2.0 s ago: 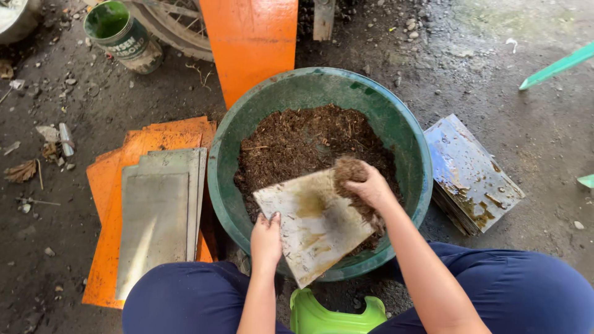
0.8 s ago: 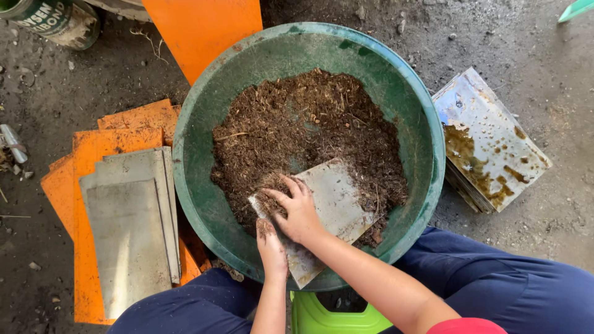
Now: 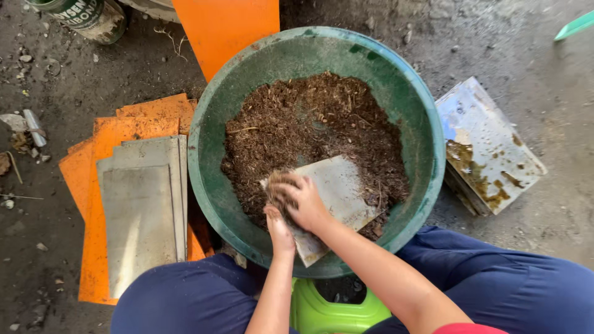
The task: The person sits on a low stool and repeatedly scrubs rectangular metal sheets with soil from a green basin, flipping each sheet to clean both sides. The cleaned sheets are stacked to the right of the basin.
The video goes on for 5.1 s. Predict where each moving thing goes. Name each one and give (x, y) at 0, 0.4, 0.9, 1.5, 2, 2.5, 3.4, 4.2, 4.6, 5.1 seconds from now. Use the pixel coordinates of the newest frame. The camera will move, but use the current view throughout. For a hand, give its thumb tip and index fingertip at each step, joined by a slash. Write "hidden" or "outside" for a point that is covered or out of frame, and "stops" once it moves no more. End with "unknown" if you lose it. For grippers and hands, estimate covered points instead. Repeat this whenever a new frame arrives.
rectangular metal sheet: (323, 206) (314, 200) (319, 194) (308, 196) (299, 193) (289, 214) (296, 220) (307, 216) (315, 213) (307, 213)
handful of brown soil: (281, 189) (335, 185) (299, 212) (344, 200) (311, 204) (355, 184) (348, 170) (337, 153) (309, 170) (358, 145)
left hand: (269, 200)/(274, 187) (263, 194)/(278, 177) (257, 196)/(278, 174) (253, 195)/(258, 185) (277, 210)/(267, 198) (261, 235)/(250, 221) (270, 244)/(258, 229) (289, 237)/(277, 221) (290, 243)/(282, 226) (276, 241)/(270, 225)
right hand: (285, 201)/(277, 186) (332, 188)/(331, 177) (297, 224)/(293, 210) (339, 208)/(341, 199) (309, 212)/(307, 199) (351, 195)/(351, 175) (347, 168)/(348, 158) (324, 147)/(323, 144) (301, 175)/(303, 171) (364, 129)/(359, 132)

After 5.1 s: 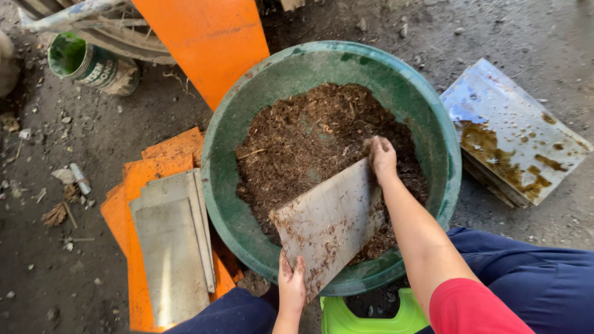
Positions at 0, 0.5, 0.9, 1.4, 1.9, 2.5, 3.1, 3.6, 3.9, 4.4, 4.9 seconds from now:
rectangular metal sheet: (327, 225) (312, 219) (298, 195) (285, 206) (274, 202) (197, 191) (282, 169) (297, 158) (264, 125) (266, 154) (97, 201)
handful of brown soil: (370, 148) (350, 172) (287, 252) (372, 157) (373, 163) (360, 175) hidden hidden hidden hidden hidden
left hand: (299, 257)/(291, 242) (283, 236)/(278, 221) (258, 229)/(258, 216) (247, 244)/(228, 223) (218, 240)/(203, 219) (147, 217)/(135, 192) (260, 190)/(258, 166) (270, 154)/(274, 147) (224, 121)/(223, 107) (235, 156)/(236, 142) (85, 249)/(69, 244)
right hand: (374, 131)/(370, 134) (341, 176)/(343, 165) (281, 261)/(280, 247) (371, 152)/(373, 146) (376, 144)/(360, 147) (344, 169)/(351, 153) (356, 218)/(360, 205) (354, 221)/(356, 208) (356, 225)/(359, 217) (359, 224)/(362, 218) (362, 222)/(365, 217)

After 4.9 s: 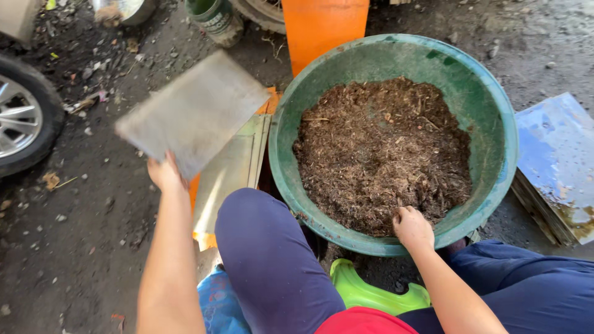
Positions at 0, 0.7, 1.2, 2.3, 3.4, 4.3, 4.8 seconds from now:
rectangular metal sheet: (193, 111) (237, 153) stops
rectangular metal sheet: (560, 162) (560, 162) (582, 167) outside (299, 137) (249, 136) (253, 124)
left hand: (169, 146)/(159, 138) (208, 97)/(203, 88) (337, 184)/(344, 162) (320, 152)/(325, 127) (267, 137)/(264, 133) (218, 150)/(214, 148) (227, 132)/(224, 128)
right hand: (395, 216)/(400, 214) (396, 196)/(400, 184) (584, 227)/(592, 239) outside (368, 161)/(374, 163) (312, 191)/(320, 169) (331, 221)/(333, 196)

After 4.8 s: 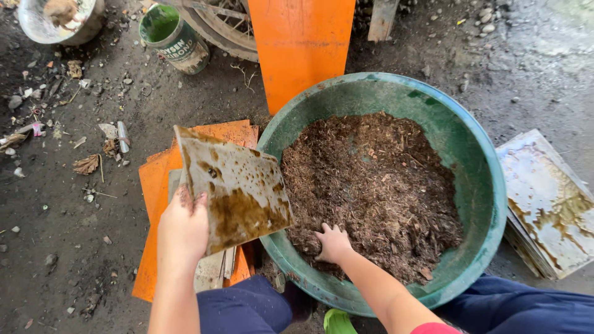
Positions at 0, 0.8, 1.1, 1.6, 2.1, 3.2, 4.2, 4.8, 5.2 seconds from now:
rectangular metal sheet: (234, 190) (350, 215) (356, 225) (349, 233) (348, 223) (350, 234) (353, 218) (360, 219) (365, 216)
handful of brown soil: hidden (390, 194) (348, 213) (399, 225) (341, 235) (346, 192) (364, 227) (334, 196) (334, 228)
left hand: (201, 195)/(197, 188) (316, 211)/(308, 202) (316, 222)/(314, 217) (311, 230)/(305, 226) (311, 221)/(301, 216) (319, 236)/(309, 220) (301, 209)/(310, 203) (315, 207)/(317, 193) (300, 210)/(319, 193)
right hand: (317, 262)/(316, 233) (375, 208)/(380, 189) (335, 218)/(351, 205) (389, 224)/(397, 223) (346, 248)/(350, 230) (342, 190)/(342, 180) (361, 236)/(357, 215) (331, 188)/(331, 178) (331, 232)/(330, 217)

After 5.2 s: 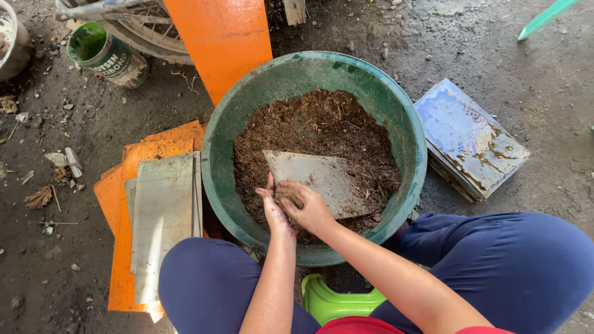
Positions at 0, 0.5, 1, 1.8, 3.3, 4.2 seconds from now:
rectangular metal sheet: (316, 184) (311, 188) (303, 193) (308, 200) (308, 195) (282, 206)
handful of brown soil: (287, 198) (310, 195) (335, 190) (323, 171) (333, 182) (292, 200)
left hand: (254, 190)/(271, 173) (259, 185)/(265, 173) (265, 194)/(268, 185) (268, 201)/(265, 192) (273, 193)/(267, 182) (251, 219)/(243, 209)
right hand: (285, 201)/(282, 189) (306, 196)/(308, 189) (316, 187)/(332, 183) (313, 168)/(319, 159) (322, 178)/(325, 170) (290, 207)/(290, 194)

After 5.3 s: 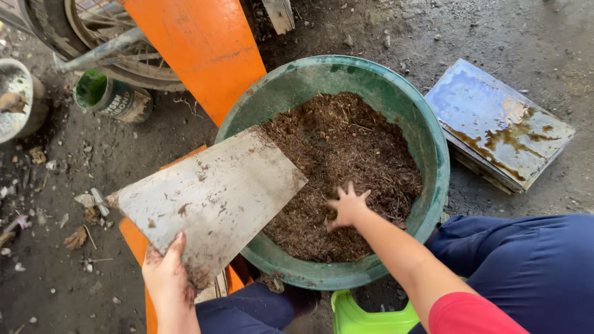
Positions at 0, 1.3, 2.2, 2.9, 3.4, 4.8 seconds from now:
rectangular metal sheet: (212, 199) (316, 241) (295, 195) (287, 195) (293, 189) (309, 181)
handful of brown soil: hidden (360, 178) (294, 201) (312, 176) (322, 164) (295, 214)
left hand: (179, 235)/(164, 223) (297, 272)/(288, 259) (269, 208)/(269, 203) (242, 214)/(243, 207) (251, 192)/(248, 192) (283, 180)/(272, 167)
right hand: (328, 226)/(329, 200) (358, 183)/(359, 171) (291, 219)/(290, 202) (299, 178)/(307, 161) (308, 164)/(315, 148) (292, 226)/(291, 203)

